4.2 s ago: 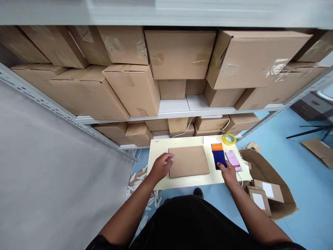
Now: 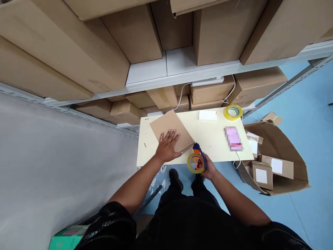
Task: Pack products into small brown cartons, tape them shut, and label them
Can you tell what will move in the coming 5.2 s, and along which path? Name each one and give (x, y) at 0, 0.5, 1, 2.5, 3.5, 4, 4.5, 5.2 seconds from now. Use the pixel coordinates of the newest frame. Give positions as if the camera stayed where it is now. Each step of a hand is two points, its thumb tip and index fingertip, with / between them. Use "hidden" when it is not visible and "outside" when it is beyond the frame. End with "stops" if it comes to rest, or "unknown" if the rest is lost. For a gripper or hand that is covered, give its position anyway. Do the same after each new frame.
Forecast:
small brown carton: (172, 133) (170, 140) (169, 140) (173, 136) (167, 138) (167, 139) (170, 136) (170, 139)
blue and orange tape dispenser: (197, 160) (199, 137) (201, 142) (200, 140) (196, 137) (197, 140) (194, 164) (197, 147)
left hand: (182, 153)/(180, 135) (163, 159)/(170, 141) (165, 157)/(169, 139) (175, 159)/(178, 139) (165, 158)/(172, 142) (166, 154)/(170, 138) (180, 147)/(173, 133) (156, 158)/(171, 148)
right hand: (201, 153)/(194, 155) (199, 129)/(196, 133) (202, 135)/(200, 138) (202, 132)/(197, 136) (197, 130)/(194, 134) (199, 133)/(195, 137) (199, 158)/(192, 159) (197, 139)/(194, 143)

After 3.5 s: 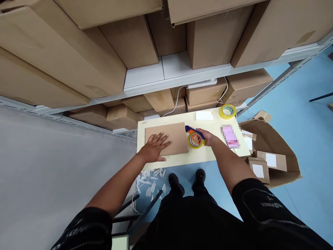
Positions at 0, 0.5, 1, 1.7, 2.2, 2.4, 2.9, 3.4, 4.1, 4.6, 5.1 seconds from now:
small brown carton: (166, 140) (167, 141) (170, 138) (170, 141) (170, 144) (171, 143) (173, 134) (176, 134) (173, 134) stops
blue and orange tape dispenser: (195, 138) (196, 141) (195, 164) (196, 147) (196, 141) (201, 141) (221, 172) (196, 174) (195, 161) (212, 149) (215, 141)
left hand: (166, 160)/(172, 143) (166, 156)/(169, 140) (181, 147)/(172, 135) (157, 161)/(171, 150) (164, 168)/(176, 150) (166, 169)/(177, 149) (182, 156)/(180, 135) (191, 151)/(184, 131) (191, 147)/(182, 130) (191, 148)/(181, 131) (191, 145)/(178, 130)
right hand: (195, 130)/(192, 134) (197, 133)/(194, 138) (199, 157)/(192, 160) (196, 139)/(193, 143) (193, 132)/(193, 137) (198, 132)/(197, 137) (220, 162)/(218, 168) (197, 162)/(195, 168) (197, 159)/(200, 167) (215, 150)/(215, 156) (210, 147)/(214, 148)

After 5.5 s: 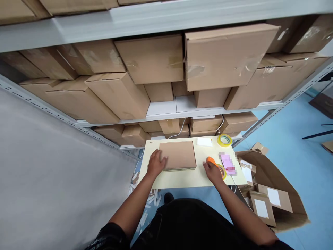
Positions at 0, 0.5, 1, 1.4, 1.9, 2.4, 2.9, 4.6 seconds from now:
small brown carton: (177, 156) (176, 158) (179, 161) (179, 161) (179, 161) (177, 161) (180, 161) (182, 160)
left hand: (165, 156)/(162, 150) (161, 163)/(162, 154) (160, 176)/(160, 164) (156, 174)/(159, 167) (151, 168)/(153, 167) (155, 160)/(157, 155) (159, 162)/(162, 159) (158, 159)/(161, 158)
right hand: (204, 163)/(204, 166) (189, 162)/(193, 156) (190, 173)/(193, 169) (194, 177)/(193, 172) (197, 174)/(198, 173) (192, 156)/(193, 156) (192, 157)/(193, 157) (197, 153)/(198, 155)

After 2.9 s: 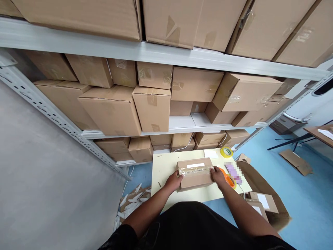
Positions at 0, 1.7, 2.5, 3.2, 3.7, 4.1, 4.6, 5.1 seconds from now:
white adhesive label: (211, 153) (211, 153) (211, 153) (211, 152) (209, 152) (217, 149) (221, 153) (230, 152)
left hand: (182, 175)/(182, 172) (180, 172)/(180, 171) (181, 159)/(178, 158) (184, 156)/(183, 155) (196, 147)/(195, 146) (210, 153)/(211, 152) (213, 156)/(215, 149) (214, 158)/(215, 150)
right hand: (211, 168)/(210, 168) (214, 163)/(214, 166) (216, 154)/(218, 156) (207, 155)/(206, 155) (212, 150)/(212, 153) (221, 148)/(221, 152) (228, 152)/(229, 156) (236, 153)/(237, 158)

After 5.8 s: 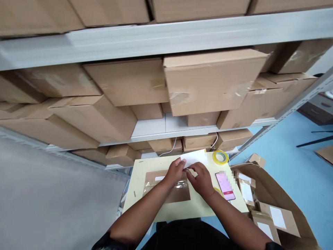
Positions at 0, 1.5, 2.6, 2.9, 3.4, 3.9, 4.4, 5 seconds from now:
white adhesive label: (190, 160) (150, 195) (150, 202) (150, 188) (146, 192) (131, 201) (133, 209) (129, 206)
left hand: (187, 159)/(190, 162) (114, 204)/(122, 204) (143, 196)/(145, 196) (137, 197)/(139, 197) (102, 220)/(105, 222) (113, 214)/(120, 205) (121, 213)/(128, 206) (95, 227)/(90, 232)
right hand: (189, 170)/(189, 170) (156, 196)/(164, 190) (145, 194)/(148, 196) (154, 185)/(155, 189) (145, 186)/(147, 187) (131, 196)/(134, 197) (125, 205)/(130, 206) (128, 202)/(131, 203)

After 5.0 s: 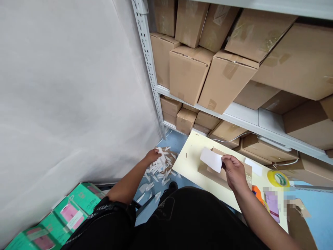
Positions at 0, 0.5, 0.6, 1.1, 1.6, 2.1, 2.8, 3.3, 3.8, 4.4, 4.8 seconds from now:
white adhesive label: (211, 160) (219, 160) (221, 160) (235, 164) (251, 169) (247, 163) (241, 160) (230, 162) (227, 162) stops
left hand: (163, 156)/(159, 156) (160, 148)/(157, 145) (166, 145)/(165, 143) (233, 175)/(230, 173) (250, 165)/(248, 169) (245, 166)/(243, 169) (232, 160)/(230, 163) (219, 161)/(218, 164) (216, 161)/(214, 164) (219, 162)/(220, 156) (210, 161)/(208, 149)
right hand: (222, 157)/(221, 160) (230, 160)/(229, 163) (233, 161)/(231, 164) (243, 165)/(243, 167) (255, 171)/(251, 173) (253, 171)/(248, 173) (246, 171)/(245, 176) (242, 172)/(239, 175) (238, 172)/(237, 173) (235, 170)/(234, 163) (246, 176)/(252, 173)

